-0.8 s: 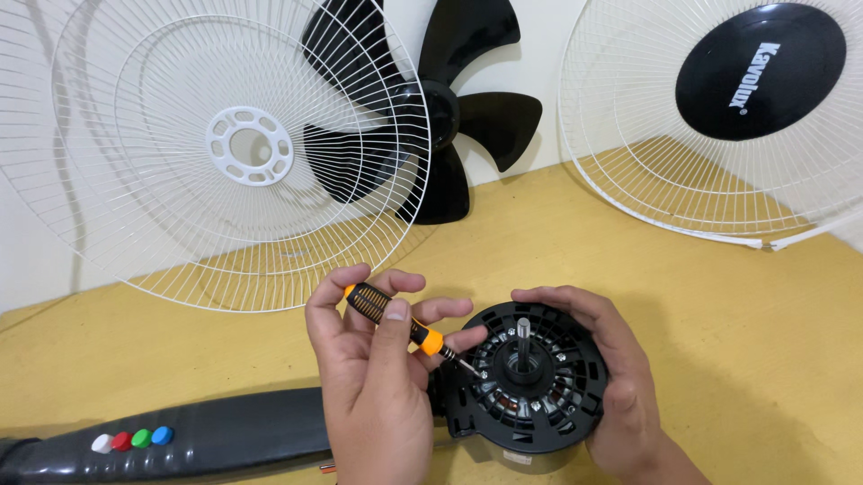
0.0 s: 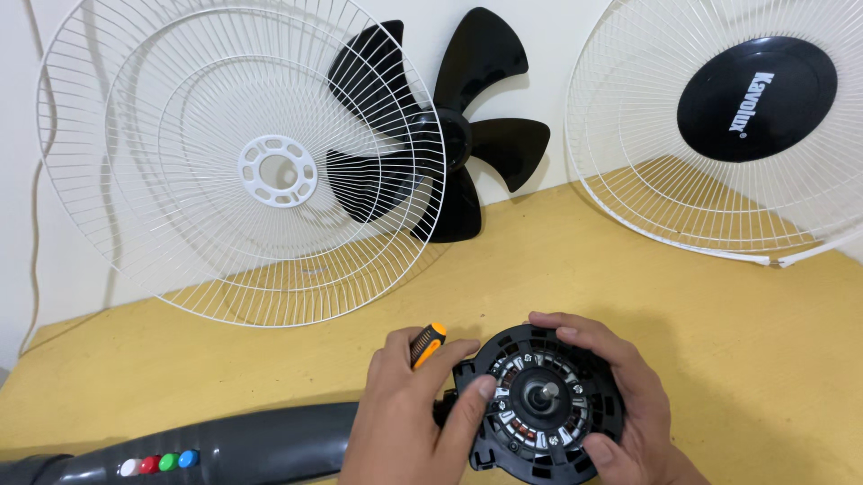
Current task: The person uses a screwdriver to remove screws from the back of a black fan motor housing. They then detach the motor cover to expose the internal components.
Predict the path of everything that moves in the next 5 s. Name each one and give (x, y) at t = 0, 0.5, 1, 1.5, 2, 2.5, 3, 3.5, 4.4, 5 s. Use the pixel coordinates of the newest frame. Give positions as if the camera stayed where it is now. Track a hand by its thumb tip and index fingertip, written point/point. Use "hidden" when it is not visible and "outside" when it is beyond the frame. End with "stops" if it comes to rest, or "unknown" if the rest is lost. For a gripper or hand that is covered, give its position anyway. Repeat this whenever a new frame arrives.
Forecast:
black and orange screwdriver: (427, 346) (429, 344) (427, 333) (435, 332) (434, 332) (438, 338) (440, 333) (441, 338) stops
black fan motor housing with stand: (543, 401) (536, 402) (534, 387) (537, 387) (536, 389) (532, 394) (534, 390) (526, 384) stops
left hand: (479, 383)/(466, 343) (466, 376)/(454, 357) (465, 369)/(453, 349) (477, 373)/(459, 344) (486, 380)/(460, 345) (505, 386)/(464, 349) (486, 369)/(464, 347) (491, 377)/(466, 343) (490, 376)/(467, 343) (494, 383)/(467, 341)
right hand: (593, 435)/(567, 328) (572, 417)/(568, 322) (582, 386)/(554, 301) (593, 368)/(552, 310) (582, 372)/(547, 314) (579, 382)/(545, 321) (562, 379)/(546, 318) (565, 382)/(545, 323) (554, 371)/(532, 332) (554, 363)/(534, 337)

